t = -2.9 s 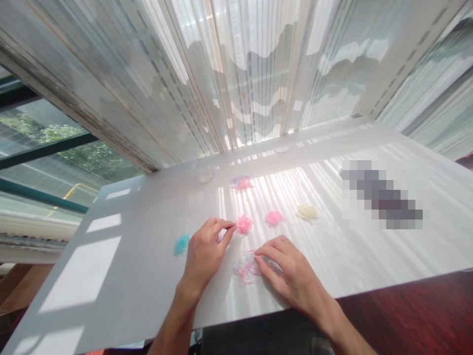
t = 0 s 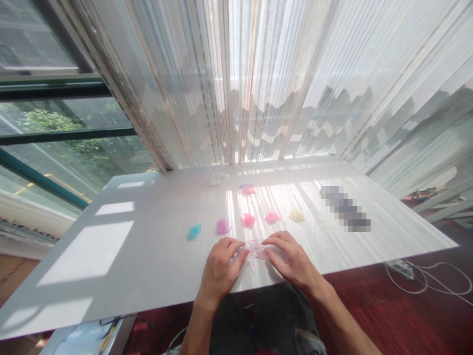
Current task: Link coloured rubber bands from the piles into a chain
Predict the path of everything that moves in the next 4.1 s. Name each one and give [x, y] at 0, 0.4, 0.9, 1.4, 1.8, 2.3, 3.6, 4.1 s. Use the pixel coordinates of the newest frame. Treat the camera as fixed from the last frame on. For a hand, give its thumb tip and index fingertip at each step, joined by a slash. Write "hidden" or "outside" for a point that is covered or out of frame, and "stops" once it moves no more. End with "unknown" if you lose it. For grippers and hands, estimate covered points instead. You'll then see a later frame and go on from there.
left hand: [245, 250]/[246, 246] [241, 248]/[244, 246] [246, 262]/[254, 257] [248, 261]/[252, 261] [248, 257]/[252, 259] [247, 253]/[249, 250] stops
right hand: [269, 249]/[263, 246] [257, 267]/[256, 271] [260, 265]/[258, 270] [259, 267]/[256, 265] [263, 259]/[258, 263] [279, 221]/[277, 224] [259, 221]/[256, 224] [256, 221]/[255, 225]

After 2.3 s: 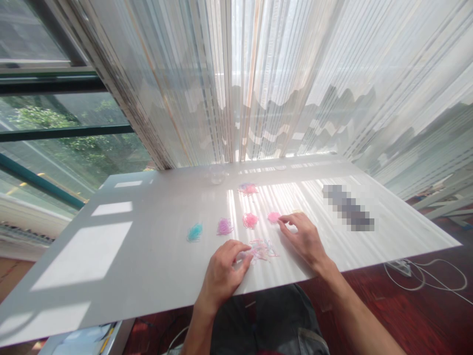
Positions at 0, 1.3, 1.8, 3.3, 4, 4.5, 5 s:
right hand: [282, 221]/[279, 224] [262, 221]/[259, 224] [258, 222]/[257, 225] [237, 227]/[235, 229] [285, 220]/[281, 223] [284, 218]/[280, 218] [289, 219]/[282, 218]

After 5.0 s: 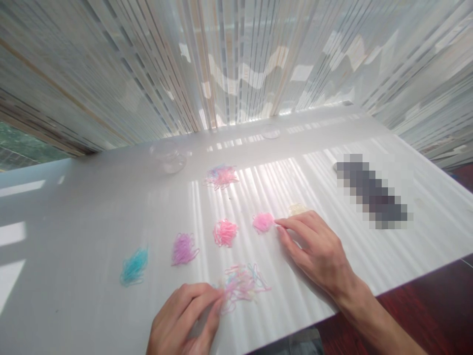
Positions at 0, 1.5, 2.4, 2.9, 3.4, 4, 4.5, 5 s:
tangle of multicoloured rubber bands: [242, 284] [230, 302] [235, 296] [235, 296] [236, 293] [237, 292] [238, 288] [239, 293]
pink rubber band: hidden hidden hidden [242, 313] [270, 222] hidden hidden hidden
left hand: [214, 302]/[220, 300] [217, 328]/[223, 329] [225, 324]/[230, 319] [223, 323]/[227, 316] [223, 324]/[226, 314] [218, 321]/[225, 314] [219, 311]/[226, 306] [224, 313]/[227, 307]
right hand: [283, 229]/[273, 227] [244, 319]/[233, 313] [246, 324]/[236, 328] [252, 315]/[241, 321] [276, 225]/[272, 226] [282, 240]/[274, 234] [255, 311]/[251, 313] [254, 301]/[249, 310]

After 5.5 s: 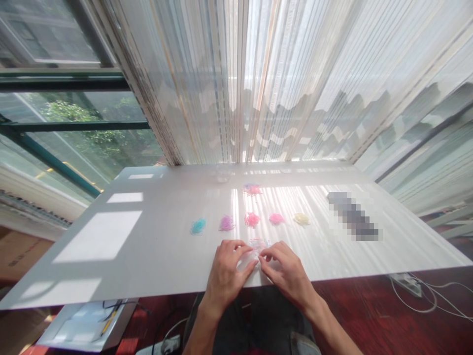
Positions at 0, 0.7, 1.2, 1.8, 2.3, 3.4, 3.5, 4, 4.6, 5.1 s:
purple rubber band: hidden hidden hidden [244, 250] [224, 229] [226, 220] hidden hidden hidden hidden
left hand: [252, 259]/[253, 251] [250, 257]/[253, 258] [247, 256]/[249, 256] [240, 250]/[241, 247] [221, 233]/[221, 232] [220, 223]/[221, 220] [219, 226]/[221, 222] [254, 257]/[256, 249] [254, 258]/[257, 258] [254, 257]/[256, 257]

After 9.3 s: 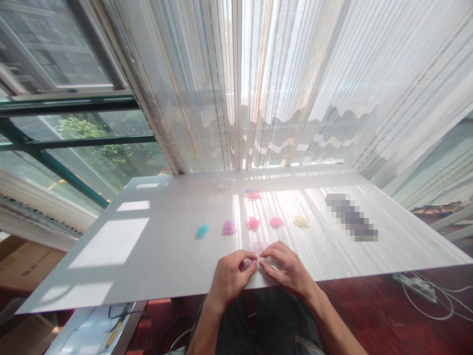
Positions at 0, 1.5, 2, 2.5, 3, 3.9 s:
left hand: [255, 262]/[257, 260] [254, 262]/[257, 261] [253, 257]/[254, 259] [254, 259]/[254, 259] [255, 262]/[255, 261] [237, 244]/[237, 243]
right hand: [263, 260]/[259, 260] [306, 217]/[304, 220] [263, 259]/[260, 254] [262, 259]/[261, 261] [263, 259]/[261, 261] [269, 255]/[264, 256]

